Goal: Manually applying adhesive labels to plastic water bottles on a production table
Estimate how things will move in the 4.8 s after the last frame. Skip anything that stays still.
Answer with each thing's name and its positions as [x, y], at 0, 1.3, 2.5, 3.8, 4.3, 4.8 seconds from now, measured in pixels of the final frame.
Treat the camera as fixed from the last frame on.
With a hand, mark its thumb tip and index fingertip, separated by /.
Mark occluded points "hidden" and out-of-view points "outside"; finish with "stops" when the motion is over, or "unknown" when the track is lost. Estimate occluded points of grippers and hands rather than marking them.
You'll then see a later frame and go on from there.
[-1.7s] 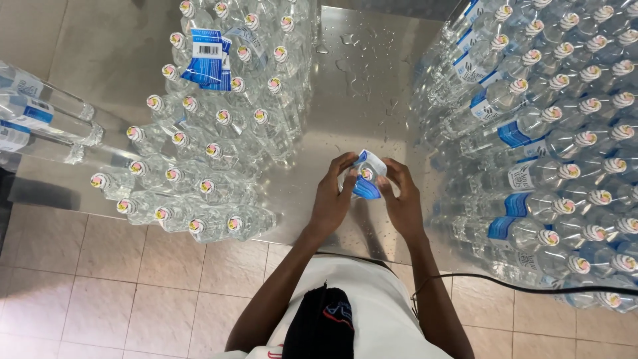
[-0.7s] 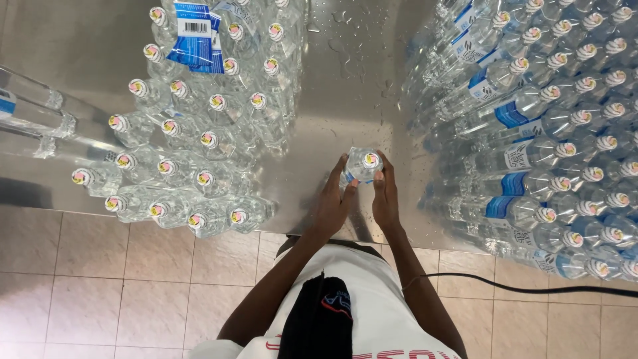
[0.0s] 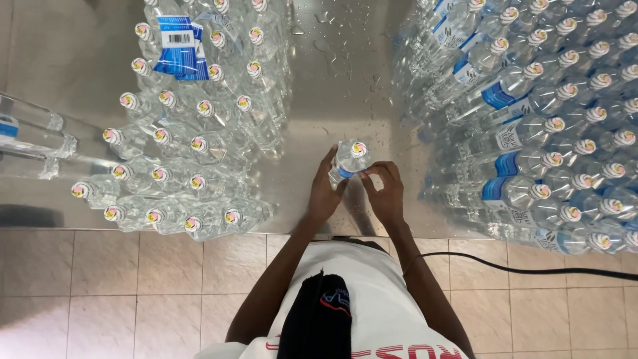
clear plastic water bottle: [350, 162] [351, 160] [474, 131] [483, 134] stops
blue and white sleeve label: [345, 170] [347, 169] [476, 135] [489, 133] stops
clear plastic water bottle: [259, 128] [259, 128] [259, 128] [254, 133] [285, 159] [336, 178]
blue and white sleeve label: [176, 46] [176, 46] [176, 46] [168, 43] [162, 84] [200, 131]
left hand: [347, 180]/[334, 147] [353, 172]/[336, 145] [445, 152]/[437, 116] [176, 86]/[183, 76] [139, 83]/[135, 79] [190, 146]/[174, 126]
right hand: [362, 173]/[366, 174] [364, 172]/[367, 173] [429, 209]/[429, 208] [242, 149]/[268, 121] [283, 172]/[302, 154] [332, 210]/[365, 168]

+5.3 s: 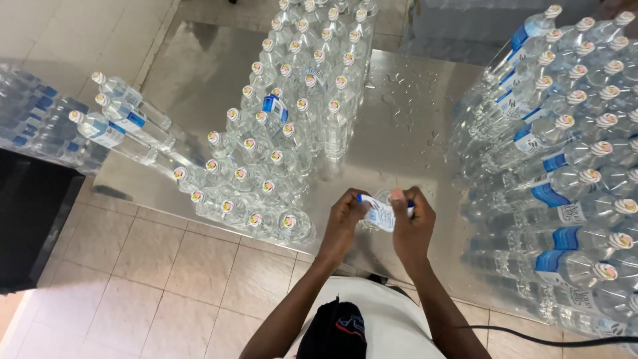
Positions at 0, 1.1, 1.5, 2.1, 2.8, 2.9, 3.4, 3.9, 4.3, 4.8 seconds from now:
blue and white sleeve label: [382, 211] [394, 234] [406, 239] [418, 217] [398, 197] [399, 195] [398, 190] [394, 199] [388, 203] [381, 206]
left hand: [368, 201]/[373, 203] [403, 228]/[401, 216] [422, 230]/[412, 223] [414, 208]/[404, 203] [392, 195]/[387, 188] [391, 200]/[385, 189] [385, 188]/[390, 183] [379, 188]/[383, 177] [374, 196]/[379, 186] [368, 210]/[369, 203]
right hand: [394, 194]/[400, 211] [413, 195]/[409, 205] [432, 199]/[420, 204] [425, 216]/[433, 212] [409, 201]/[411, 192] [409, 200]/[410, 192] [405, 206]/[409, 199] [408, 194]/[406, 182] [409, 201]/[404, 190] [412, 210]/[405, 196]

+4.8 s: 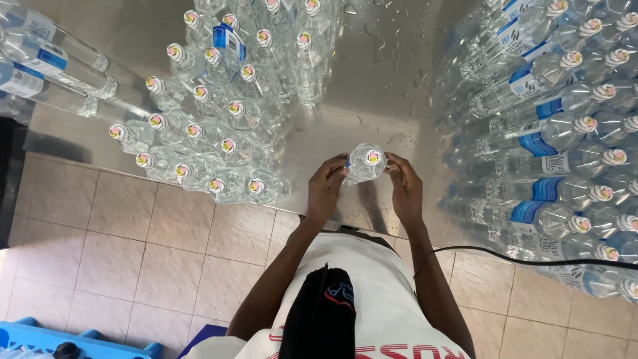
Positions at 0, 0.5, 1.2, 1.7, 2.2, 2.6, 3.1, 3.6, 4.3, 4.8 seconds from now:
clear plastic water bottle: [366, 164] [367, 165] [474, 173] [522, 171] stops
blue and white sleeve label: [359, 169] [360, 169] [472, 174] [529, 171] stops
clear plastic water bottle: [268, 186] [268, 186] [268, 186] [268, 186] [280, 188] [359, 175] [384, 174] [403, 169] stops
blue and white sleeve label: [228, 41] [228, 41] [228, 41] [228, 41] [228, 41] [225, 45] [184, 62] [381, 172] [397, 186] [407, 195]
left hand: [345, 170]/[347, 161] [349, 180]/[346, 155] [454, 189]/[452, 159] [391, 217]/[393, 201] [223, 145]/[220, 129] [233, 79]/[236, 62] [176, 56]/[169, 65] [375, 163]/[375, 155] [387, 158]/[394, 187] [418, 198]/[413, 181]
right hand: [394, 168]/[387, 153] [392, 164]/[392, 160] [484, 204]/[495, 199] [383, 215]/[380, 195] [278, 206]/[289, 167] [339, 187]/[372, 164] [360, 191]/[402, 163] [419, 139]/[398, 154] [383, 196]/[388, 201] [441, 165]/[432, 173]

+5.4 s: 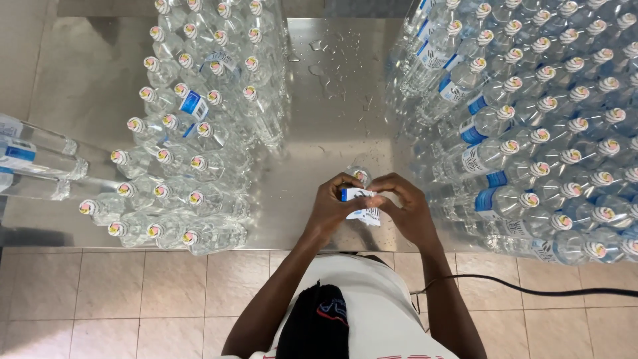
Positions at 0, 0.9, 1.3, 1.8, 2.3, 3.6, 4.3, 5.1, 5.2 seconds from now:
clear plastic water bottle: [356, 179] [356, 179] [356, 179] [351, 183] [356, 179] [353, 185] [355, 188] [448, 117] [448, 117]
blue and white sleeve label: [362, 204] [377, 194] [362, 172] [354, 176] [354, 177] [343, 189] [345, 192] [448, 116] [448, 116]
left hand: [376, 201]/[362, 184] [354, 194]/[359, 193] [335, 174]/[333, 164] [337, 174]/[341, 164] [347, 174]/[351, 163] [333, 198]/[332, 170] [354, 205]/[339, 177] [396, 170]/[386, 144] [380, 182]/[372, 159]
right hand: [373, 197]/[370, 189] [387, 204]/[383, 202] [367, 193]/[376, 189] [361, 204]/[363, 192] [361, 201]/[361, 193] [350, 202]/[370, 170] [360, 203]/[378, 176] [400, 220]/[401, 213] [385, 215]/[385, 209]

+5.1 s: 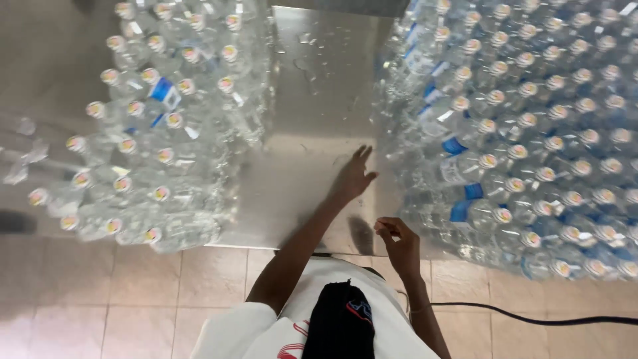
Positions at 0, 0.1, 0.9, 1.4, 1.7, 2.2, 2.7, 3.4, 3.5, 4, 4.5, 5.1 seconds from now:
clear plastic water bottle: [241, 113] [241, 113] [238, 124] [311, 203] [316, 207] [316, 207] [316, 207] [316, 207] [316, 207] [316, 207] [330, 200] [330, 194]
blue and white sleeve label: [164, 93] [164, 93] [164, 93] [180, 106] [295, 190] [313, 201] [332, 212] [328, 220] [330, 220] [331, 191] [336, 195] [333, 200]
left hand: [378, 174]/[370, 147] [361, 185]/[354, 161] [144, 158]/[130, 131] [169, 137]/[166, 125] [281, 202]/[279, 191] [297, 179]/[300, 214] [301, 181]/[323, 213] [340, 208]/[331, 199] [343, 209]/[335, 199] [331, 189]/[333, 175] [337, 175]/[333, 169] [322, 186]/[330, 171]
right hand: [376, 227]/[378, 219] [362, 221]/[363, 214] [230, 134]/[259, 110] [302, 219]/[345, 179] [335, 177]/[324, 157] [276, 237]/[297, 243] [344, 168]/[351, 204] [326, 218]/[348, 190] [331, 221]/[346, 196] [345, 199]/[348, 188] [343, 215]/[351, 206] [353, 191]/[350, 177]

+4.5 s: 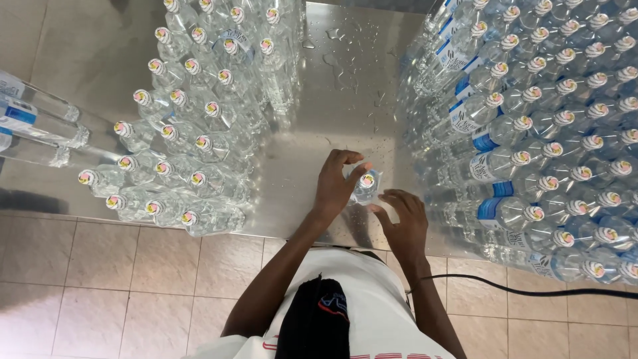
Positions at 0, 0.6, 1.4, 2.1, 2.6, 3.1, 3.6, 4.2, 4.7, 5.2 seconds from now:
clear plastic water bottle: [364, 186] [362, 182] [359, 184] [359, 189] [387, 176] [463, 116] hidden hidden hidden hidden
blue and white sleeve label: [364, 185] [361, 190] [351, 189] [350, 194] [379, 182] [459, 116] hidden hidden hidden hidden
clear plastic water bottle: [276, 79] [276, 79] [276, 79] [276, 79] [276, 79] [276, 79] [274, 84] [298, 129] [325, 184] [325, 184]
blue and white sleeve label: [235, 41] [235, 41] [235, 41] [235, 41] [235, 41] hidden hidden hidden [213, 69] [318, 166]
left hand: [366, 165]/[362, 160] [350, 176]/[358, 162] [338, 190]/[345, 171] [365, 211]/[346, 173] [381, 193]/[366, 169] [405, 187]/[399, 164] [216, 273]/[222, 256] [206, 50]/[219, 24] [207, 88]/[215, 84] [280, 183]/[275, 151]
right hand: [371, 205]/[379, 196] [381, 182]/[378, 168] [366, 203]/[384, 177] [381, 189]/[381, 186] [410, 184]/[411, 185] [412, 204]/[413, 203] [270, 106]/[299, 70] [277, 140]/[320, 118] [334, 174]/[350, 151] [331, 153]/[338, 158]

